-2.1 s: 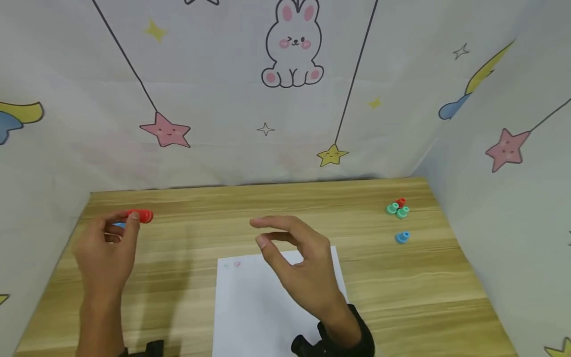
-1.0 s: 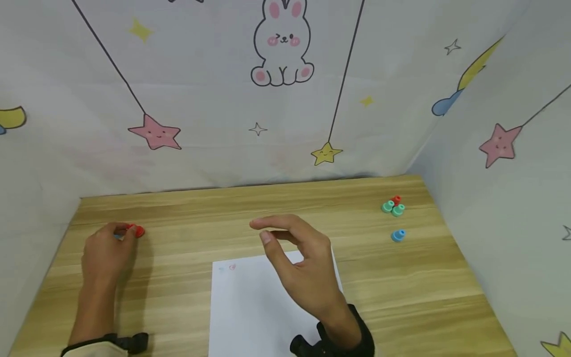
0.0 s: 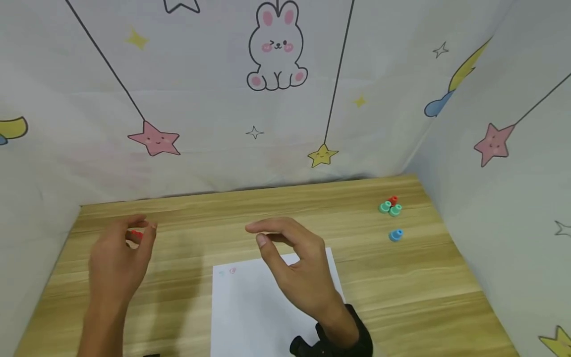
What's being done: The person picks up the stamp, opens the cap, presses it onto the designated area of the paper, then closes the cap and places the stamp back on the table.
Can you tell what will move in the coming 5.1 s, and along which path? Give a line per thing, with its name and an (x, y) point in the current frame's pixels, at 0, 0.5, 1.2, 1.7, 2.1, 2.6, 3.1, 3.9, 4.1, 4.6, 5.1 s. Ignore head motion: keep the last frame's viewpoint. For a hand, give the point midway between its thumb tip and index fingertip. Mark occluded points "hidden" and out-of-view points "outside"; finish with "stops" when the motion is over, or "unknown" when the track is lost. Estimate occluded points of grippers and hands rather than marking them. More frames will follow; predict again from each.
mint green stamp: (395, 210) (395, 210) (395, 210) (395, 210) (395, 210) (395, 210) (395, 210) (392, 210) (394, 209) (382, 196) (313, 205)
left hand: (148, 220) (190, 229) (213, 244) (204, 250) (202, 253) (206, 253) (203, 253) (199, 255) (199, 254) (200, 254) (205, 257)
right hand: (250, 233) (248, 234) (244, 235) (248, 232) (288, 205) (377, 183) (392, 200) (389, 207) (394, 205) (384, 190) (330, 197)

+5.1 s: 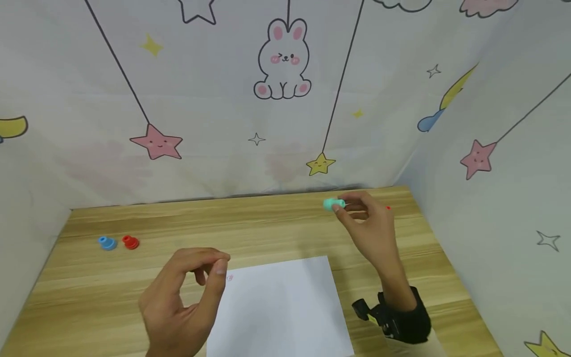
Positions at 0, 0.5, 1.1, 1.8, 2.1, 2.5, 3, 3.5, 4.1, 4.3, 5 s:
mint green stamp: (334, 204) (283, 222) (261, 243) (263, 247) (274, 260) (254, 273) (258, 261) (277, 229) (272, 220) (264, 228) (248, 256)
left hand: (217, 256) (225, 255) (236, 245) (253, 250) (266, 261) (248, 270) (238, 266) (209, 267) (197, 267) (195, 267) (182, 270)
right hand: (331, 203) (284, 222) (262, 241) (264, 242) (271, 261) (263, 267) (260, 261) (266, 234) (265, 227) (258, 234) (242, 258)

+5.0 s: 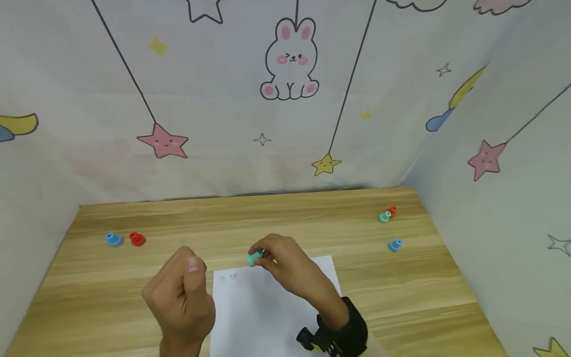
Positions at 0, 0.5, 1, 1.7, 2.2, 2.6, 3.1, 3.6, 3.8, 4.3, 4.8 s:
mint green stamp: (255, 258) (250, 265) (247, 268) (248, 271) (249, 259) (261, 234) (262, 242) (265, 247) stops
left hand: (189, 271) (188, 271) (188, 270) (191, 272) (184, 274) (189, 268) (212, 260) (246, 252) (250, 252) stops
right hand: (248, 259) (243, 263) (241, 267) (242, 272) (242, 260) (258, 235) (264, 241) (267, 245) stops

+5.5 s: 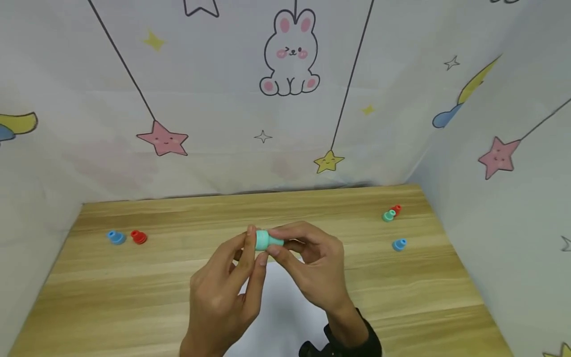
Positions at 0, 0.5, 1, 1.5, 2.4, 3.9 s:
mint green stamp: (267, 240) (262, 245) (258, 249) (247, 258) (158, 239) (160, 237)
left hand: (256, 242) (249, 248) (245, 252) (241, 255) (154, 236) (156, 233)
right hand: (268, 240) (264, 242) (256, 246) (244, 249) (259, 234) (274, 227)

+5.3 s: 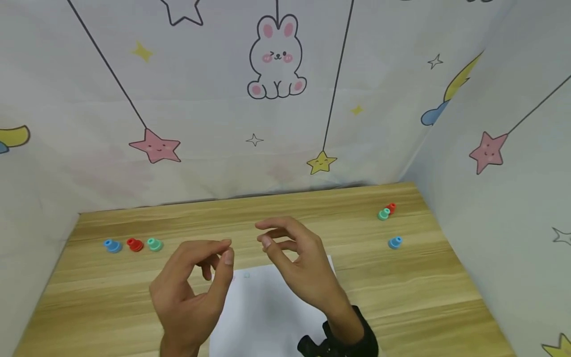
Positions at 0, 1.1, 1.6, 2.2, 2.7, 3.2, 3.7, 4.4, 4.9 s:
mint green stamp: (384, 213) (384, 213) (384, 213) (384, 213) (379, 216) (381, 214) (353, 196) (256, 235) (239, 244)
left hand: (224, 247) (214, 253) (212, 255) (209, 257) (206, 255) (207, 254) (210, 254) (233, 250) (243, 250)
right hand: (257, 233) (268, 224) (324, 193) (377, 200) (379, 210) (379, 208) (354, 191) (275, 226) (255, 240)

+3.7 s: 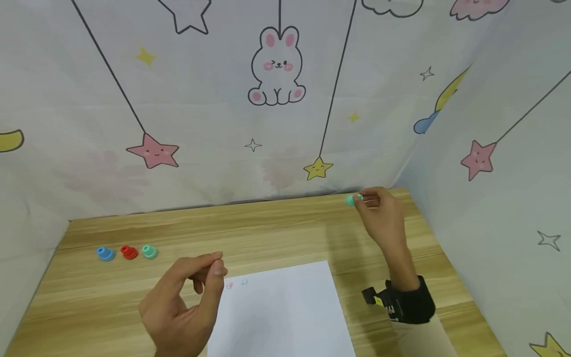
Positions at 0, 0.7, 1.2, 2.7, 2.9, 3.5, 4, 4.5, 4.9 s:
mint green stamp: (354, 199) (271, 234) (252, 244) (276, 256) (270, 257) (259, 249) (253, 268) (252, 273) (252, 274)
left hand: (215, 258) (238, 253) (247, 253) (205, 278) (203, 279) (186, 284) (181, 284) (179, 283) (184, 281)
right hand: (351, 195) (278, 230) (258, 244) (276, 256) (272, 255) (255, 254) (247, 271) (247, 278) (248, 277)

